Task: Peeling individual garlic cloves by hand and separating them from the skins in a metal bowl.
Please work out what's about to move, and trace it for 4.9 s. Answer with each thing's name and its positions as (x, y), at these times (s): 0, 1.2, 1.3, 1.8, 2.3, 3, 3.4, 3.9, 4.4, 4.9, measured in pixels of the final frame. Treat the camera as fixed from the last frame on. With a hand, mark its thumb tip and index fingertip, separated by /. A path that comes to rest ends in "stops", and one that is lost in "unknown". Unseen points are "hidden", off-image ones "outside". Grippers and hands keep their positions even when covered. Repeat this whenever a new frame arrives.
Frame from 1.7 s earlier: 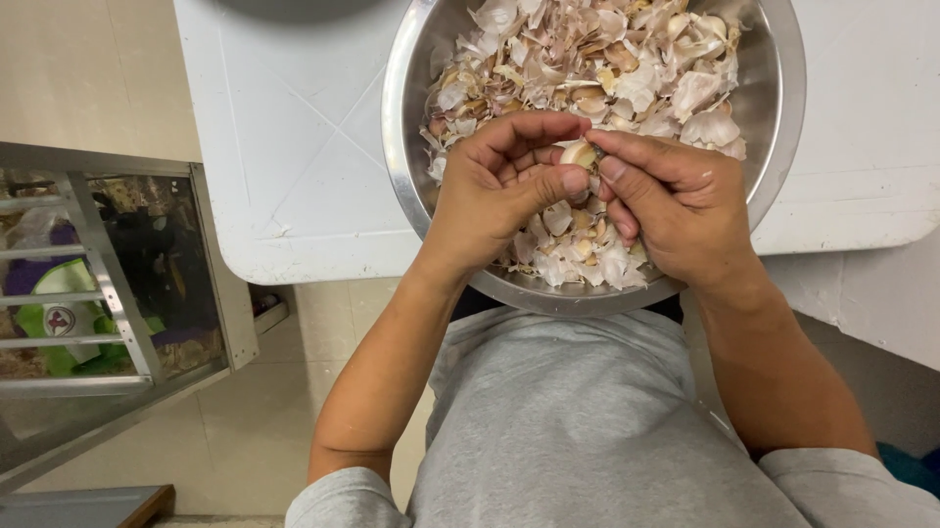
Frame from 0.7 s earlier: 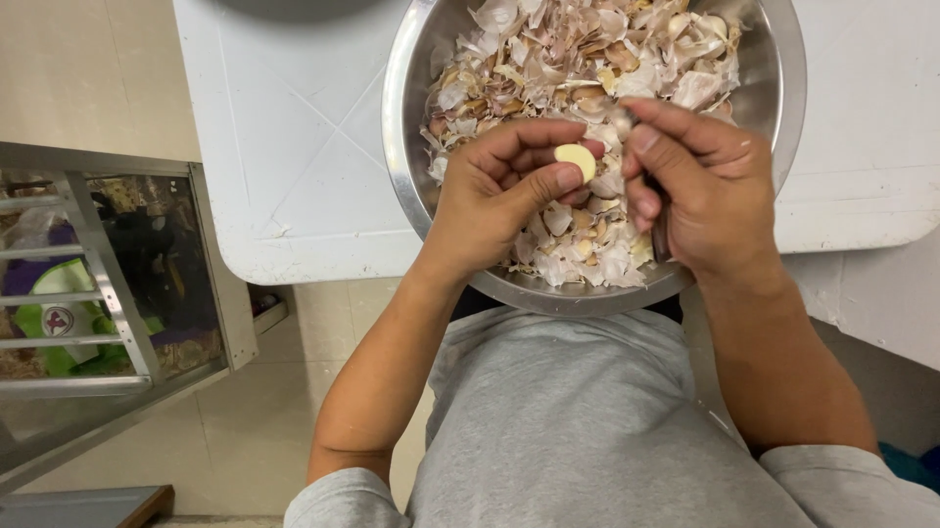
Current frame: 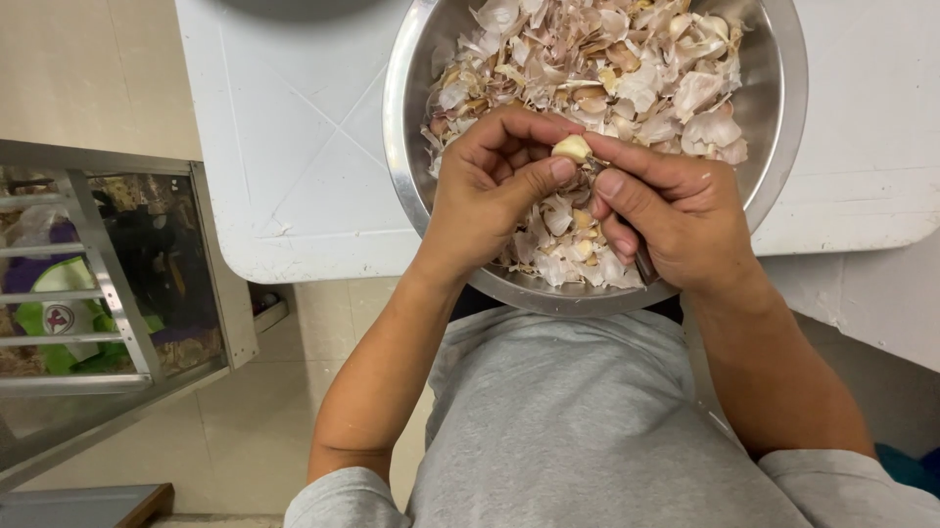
small metal knife: (626, 227) (623, 221) (623, 222) (636, 229) (625, 224) (615, 231) (669, 216) (616, 228) (620, 228) (709, 217)
plump garlic clove: (571, 150) (581, 155) (581, 155) (587, 163) (577, 158) (568, 160) (574, 159) (572, 154) (575, 159) (607, 152)
left hand: (571, 167)/(565, 138) (582, 172)/(577, 144) (581, 171)/(577, 143) (580, 174)/(583, 146) (576, 174)/(580, 132) (570, 179)/(567, 136) (575, 183)/(569, 114) (577, 183)/(562, 127) (576, 176)/(578, 133) (591, 148)/(600, 131)
right hand: (604, 185)/(591, 137) (605, 189)/(596, 141) (605, 189)/(596, 141) (617, 181)/(600, 142) (607, 182)/(596, 140) (594, 203)/(584, 158) (653, 149)/(658, 87) (600, 189)/(590, 145) (607, 186)/(605, 123) (703, 160)/(695, 121)

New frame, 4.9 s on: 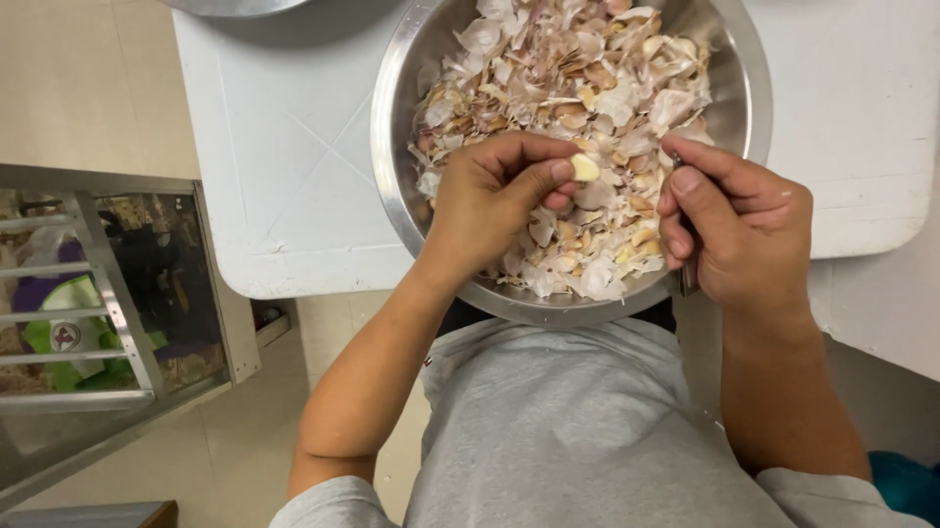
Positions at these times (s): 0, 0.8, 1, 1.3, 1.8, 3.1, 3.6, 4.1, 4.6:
small metal knife: (684, 229) (740, 241) (724, 231) (713, 234) (705, 232) (636, 183) (669, 221) (608, 211) (611, 225)
left hand: (568, 165)/(576, 149) outside/(536, 19) (530, 69)/(554, 84) (568, 108)/(564, 133) (471, 123)/(480, 137) (539, 150)/(549, 137) (561, 178)/(576, 176) (572, 170)/(573, 161) (568, 188)/(577, 160)
right hand: (676, 174)/(667, 138) (737, 187)/(728, 151) (724, 176)/(715, 143) (708, 182)/(699, 149) (698, 180)/(690, 148) (602, 176)/(590, 137) (655, 177)/(647, 139) (594, 189)/(581, 147) (594, 188)/(581, 154)

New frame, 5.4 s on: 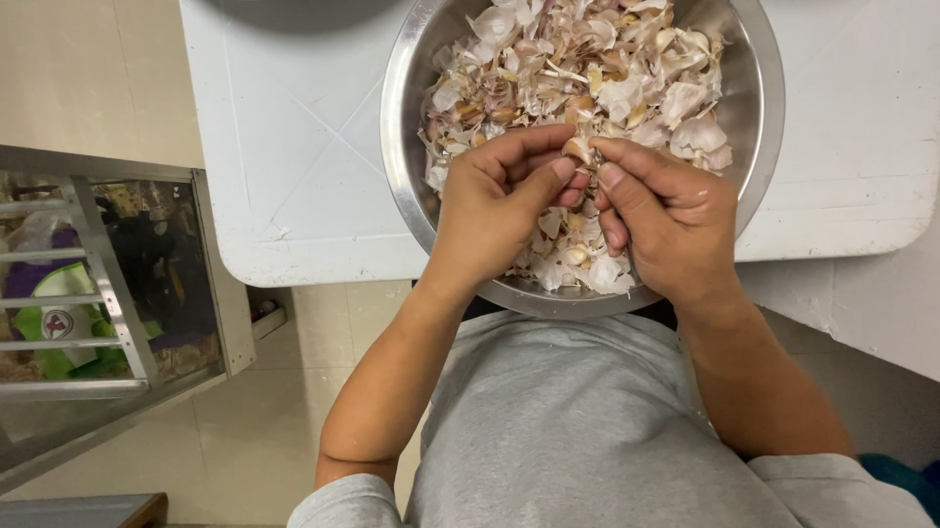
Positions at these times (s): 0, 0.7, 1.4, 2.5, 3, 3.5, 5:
small metal knife: (623, 223) (664, 196) (621, 214) (608, 234) (639, 199) hidden (606, 243)
small pinkish garlic clove: (577, 150) (564, 172) (570, 173) (556, 160) (553, 157) (551, 158) (561, 167)
left hand: (573, 166)/(577, 132) (568, 193)/(569, 153) (572, 198)/(572, 156) (556, 183)/(554, 146) (552, 176)/(554, 137) (551, 175)/(555, 138) (560, 180)/(559, 150)
right hand: (606, 176)/(595, 143) (657, 132)/(649, 96) (599, 175)/(583, 146) (584, 190)/(570, 148) (615, 166)/(607, 121) (601, 177)/(597, 131) (584, 196)/(572, 156)

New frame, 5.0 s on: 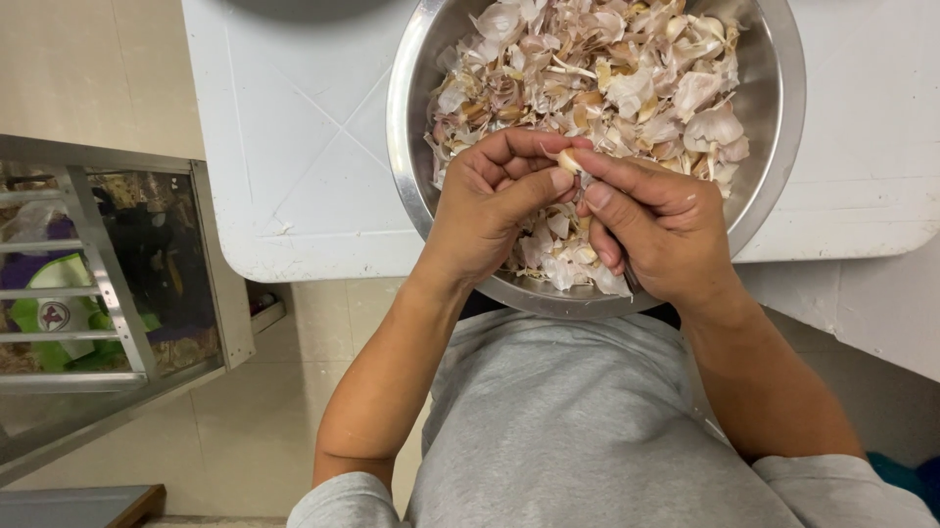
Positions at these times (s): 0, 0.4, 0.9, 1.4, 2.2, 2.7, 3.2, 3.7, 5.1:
tiny garlic clove: hidden hidden hidden hidden hidden hidden (550, 158) (563, 164) (567, 172)
left hand: (568, 176)/(567, 145) (570, 182)/(570, 148) (570, 188)/(572, 147) (570, 185)/(573, 150) (498, 243)/(534, 238) (532, 203)/(539, 189) (553, 165)/(563, 147) (564, 171)/(571, 149) (561, 178)/(566, 167)
right hand: (592, 194)/(580, 152) (598, 193)/(583, 161) (605, 194)/(590, 164) (601, 190)/(592, 154) (636, 186)/(630, 153) (632, 202)/(620, 175) (617, 180)/(615, 175) (594, 189)/(578, 148) (591, 204)/(576, 156)

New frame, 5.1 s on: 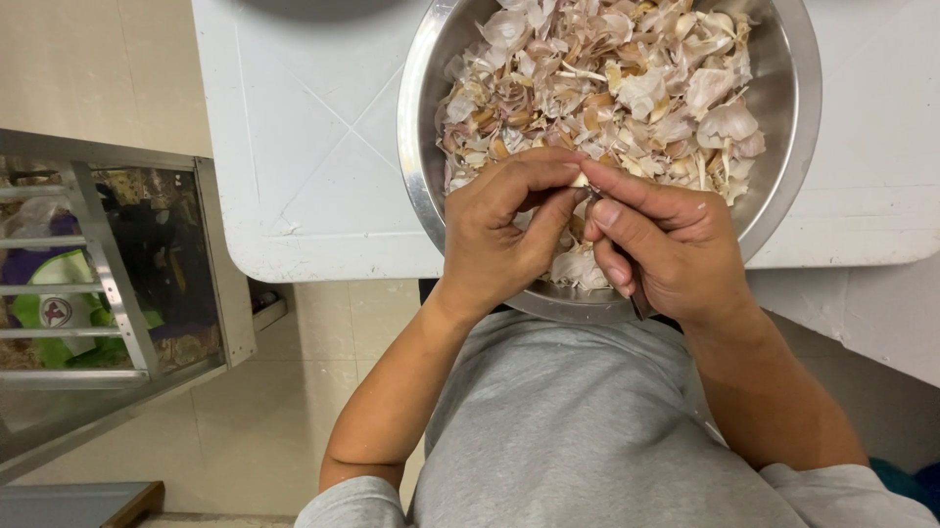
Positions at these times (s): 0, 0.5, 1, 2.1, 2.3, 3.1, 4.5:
small metal knife: (623, 257) (633, 250) (661, 235) (630, 242) (651, 233) (682, 250) (663, 246)
left hand: (572, 186)/(578, 175) (573, 192)/(574, 176) (571, 194)/(561, 169) (572, 189)/(578, 166) (567, 185)/(572, 152) (500, 239)/(519, 232) (532, 236)/(562, 216)
right hand: (602, 213)/(587, 164) (620, 197)/(606, 159) (649, 177)/(655, 122) (615, 191)/(604, 154) (639, 175)/(631, 138) (661, 201)/(653, 168) (649, 206)/(632, 176)

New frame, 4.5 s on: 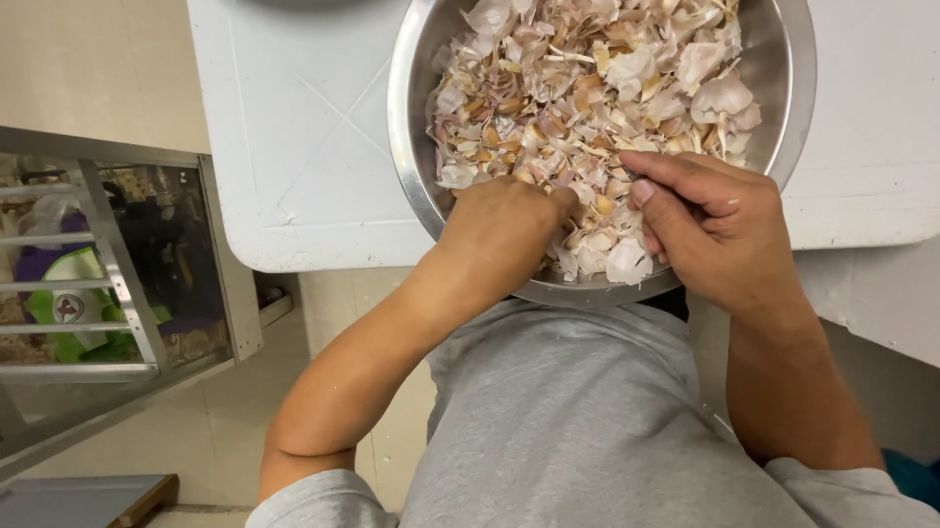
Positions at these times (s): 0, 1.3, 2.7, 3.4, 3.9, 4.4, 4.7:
small metal knife: (654, 227) (615, 231) (632, 233) (628, 240) (624, 236) (655, 221) (629, 223)
slender garlic clove: hidden (574, 165) (583, 176) (581, 185) (573, 183) (575, 173) (582, 166)
left hand: (526, 223)/(557, 203) (574, 178)/(571, 155) (582, 185)/(573, 137) (579, 191)/(563, 144) (585, 203)/(566, 142) (580, 193)/(577, 161) (577, 180)/(590, 151)
right hand: (639, 188)/(620, 158) (598, 195)/(585, 150) (615, 188)/(600, 154) (608, 195)/(591, 161) (608, 187)/(594, 155) (637, 173)/(634, 120) (614, 197)/(605, 139)

